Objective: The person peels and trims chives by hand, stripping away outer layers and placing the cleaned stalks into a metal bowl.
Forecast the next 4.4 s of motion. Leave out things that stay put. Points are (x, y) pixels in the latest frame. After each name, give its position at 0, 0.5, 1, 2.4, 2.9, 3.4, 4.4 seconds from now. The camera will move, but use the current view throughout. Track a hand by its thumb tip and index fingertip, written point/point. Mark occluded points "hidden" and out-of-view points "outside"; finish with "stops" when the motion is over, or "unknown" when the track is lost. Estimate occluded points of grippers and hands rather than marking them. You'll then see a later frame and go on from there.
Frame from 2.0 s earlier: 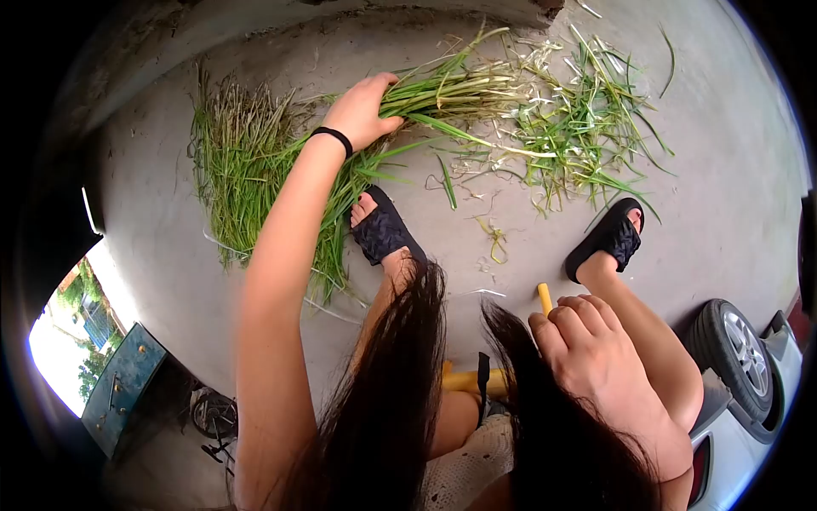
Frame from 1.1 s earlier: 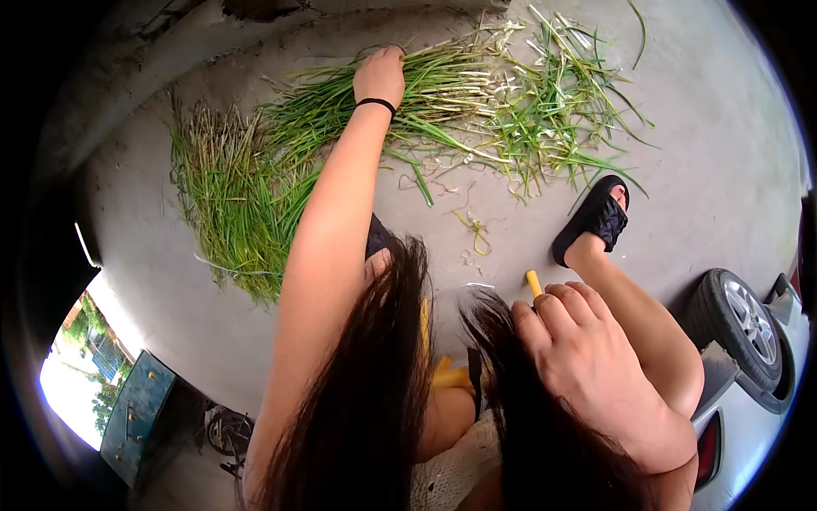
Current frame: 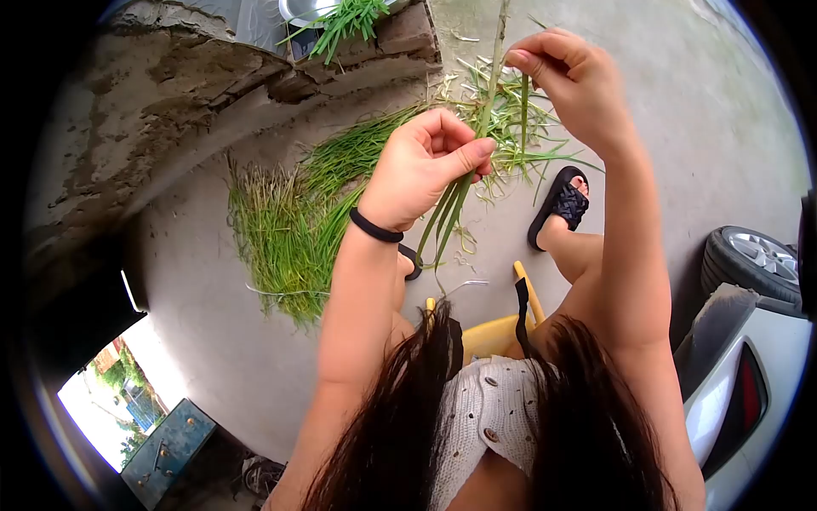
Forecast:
green chive stalk: (483, 130) (467, 135) (486, 129) (486, 126) (481, 142) (476, 133) (474, 137)
left hand: (486, 144)/(473, 142) (460, 143)/(459, 148) (487, 117)/(500, 119) (475, 120)/(498, 151) (479, 120)/(495, 152) (473, 108)/(497, 139) (474, 117)/(491, 137)
right hand: (523, 58)/(521, 53) (679, 37)/(665, 36) (499, 100)/(506, 104) (565, 80)/(549, 56) (532, 60)/(530, 61) (484, 112)/(489, 115) (489, 94)/(488, 101)

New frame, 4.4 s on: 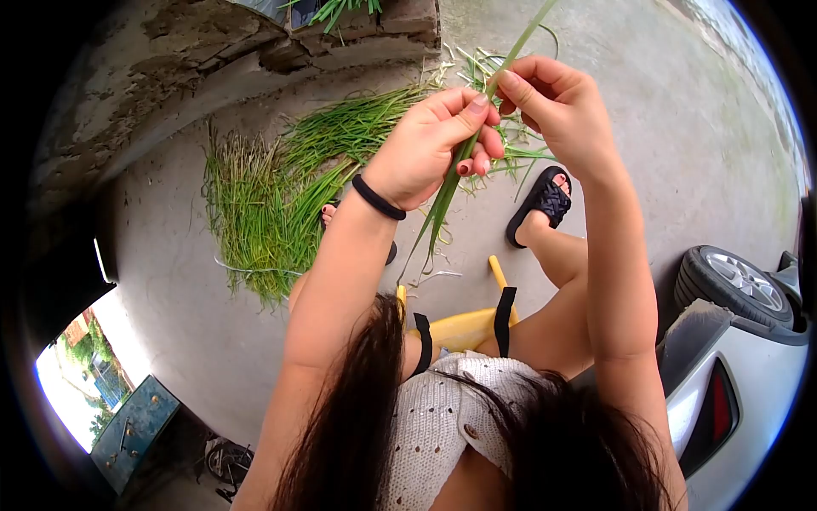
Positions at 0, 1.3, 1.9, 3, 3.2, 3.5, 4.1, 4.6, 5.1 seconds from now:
green chive stalk: (479, 118) (481, 128) (474, 130) (444, 106) (446, 106) (446, 106) (432, 95) (382, 80) (348, 71)
left hand: (482, 96)/(497, 120) (485, 107)/(507, 116) (469, 105)/(481, 78) (424, 70)/(435, 58) (427, 73)/(437, 58) (425, 72)/(436, 58) (401, 59)/(405, 46) (318, 49)/(323, 40) (283, 57)/(284, 47)
right hand: (502, 75)/(498, 84) (499, 94)/(501, 94) (507, 80)/(512, 85) (471, 121)/(461, 119) (468, 130)/(464, 126) (473, 134)/(463, 122) (475, 135)/(470, 135) (498, 124)/(477, 128) (530, 110)/(506, 106)

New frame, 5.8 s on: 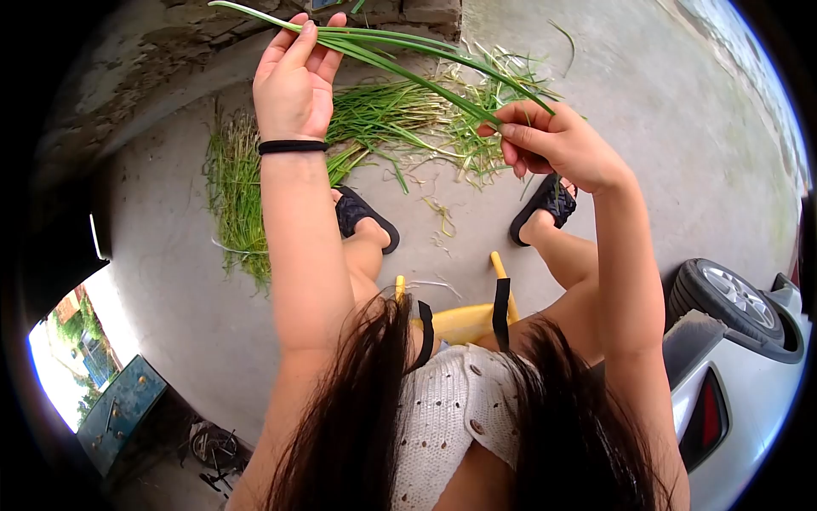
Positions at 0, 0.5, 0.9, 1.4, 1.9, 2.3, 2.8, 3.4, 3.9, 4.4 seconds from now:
green chive stalk: (370, 49) (366, 44) (429, 58) (391, 56) (394, 60) (413, 71) hidden hidden hidden hidden
green chive stalk: hidden hidden hidden hidden hidden hidden hidden (409, 139) (398, 127) (458, 68)
left hand: (306, 29)/(307, 19) (322, 25)/(323, 16) (411, 29)/(418, 26) (382, 31)/(384, 38) (390, 39)/(383, 47) (392, 38)/(379, 44) (218, 66)/(233, 62) (220, 103)/(237, 90) (262, 73)/(278, 64) (462, 86)/(465, 89)
right hand: (510, 128)/(491, 135) (541, 106)/(539, 83) (457, 97)/(445, 103) (408, 83)/(419, 82) (427, 81)/(429, 97) (412, 79)/(411, 94) outside (421, 170)/(421, 151) (425, 129)/(419, 126) (489, 28)/(490, 2)

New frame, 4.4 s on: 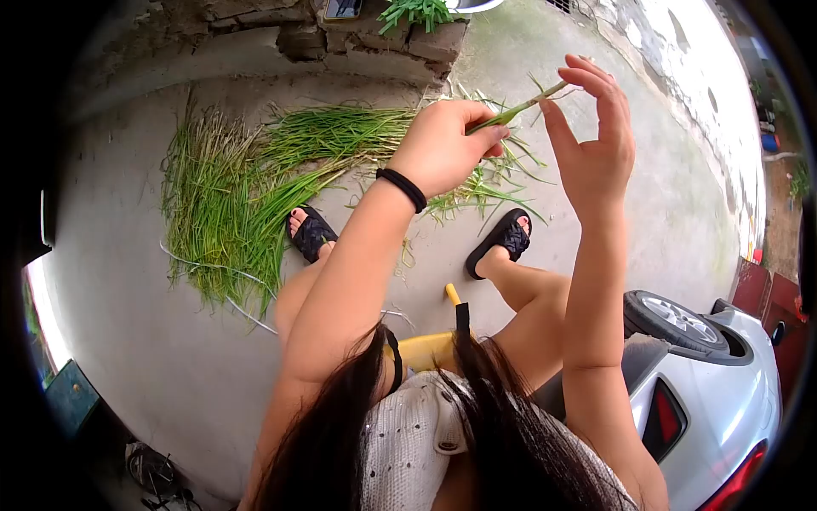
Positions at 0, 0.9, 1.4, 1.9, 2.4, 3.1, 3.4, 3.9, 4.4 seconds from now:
green chive stalk: (500, 119) (531, 163) (546, 165) (540, 156) (556, 170) (544, 165) (496, 148) (490, 142) (475, 131)
left hand: (504, 136)/(499, 137) (546, 160)/(547, 176) (555, 162)/(557, 175) (550, 145)/(553, 173) (559, 168)/(558, 198) (547, 174)/(542, 192) (506, 106)/(524, 126) (494, 94)/(514, 111) (459, 72)/(482, 85)
right hand: (555, 101)/(566, 85) (673, 145)/(663, 146) (573, 130)/(564, 139) (568, 135)/(555, 127) (631, 123)/(622, 114) (592, 133)/(579, 137) (625, 127)/(609, 123) (507, 159)/(502, 169) (528, 144)/(524, 140)

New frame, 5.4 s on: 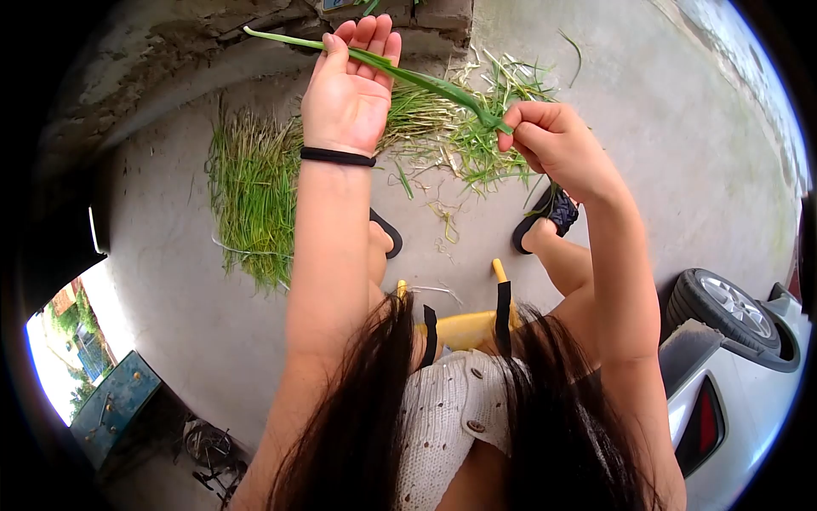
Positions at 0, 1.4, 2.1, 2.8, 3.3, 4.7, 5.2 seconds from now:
green chive stalk: (402, 73) outside hidden hidden hidden hidden hidden
green chive stalk: hidden hidden hidden (481, 86) (542, 89) (539, 126) (592, 69)
left hand: (322, 36)/(351, 28) (226, 122)/(243, 111) (230, 117)/(248, 105) (467, 106)/(470, 110) (534, 96)/(535, 106) (555, 100)/(565, 115) (569, 118)/(554, 110)
right hand: (518, 137)/(494, 139) outside (434, 129)/(437, 128) (547, 52)/(561, 28) (604, 60)/(593, 65) (582, 90)/(572, 87) (588, 82)/(578, 77)

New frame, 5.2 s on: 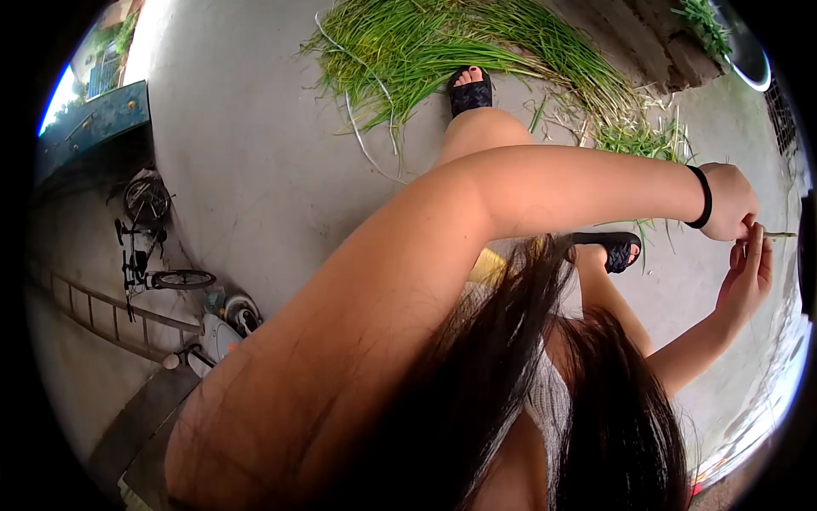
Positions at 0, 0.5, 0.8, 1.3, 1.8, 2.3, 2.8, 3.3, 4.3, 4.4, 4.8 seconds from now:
green chive stalk: (768, 234) (734, 213) (712, 202) (708, 208) (710, 185) (738, 207) (737, 230) (735, 236) (729, 222) (730, 222) (734, 228)

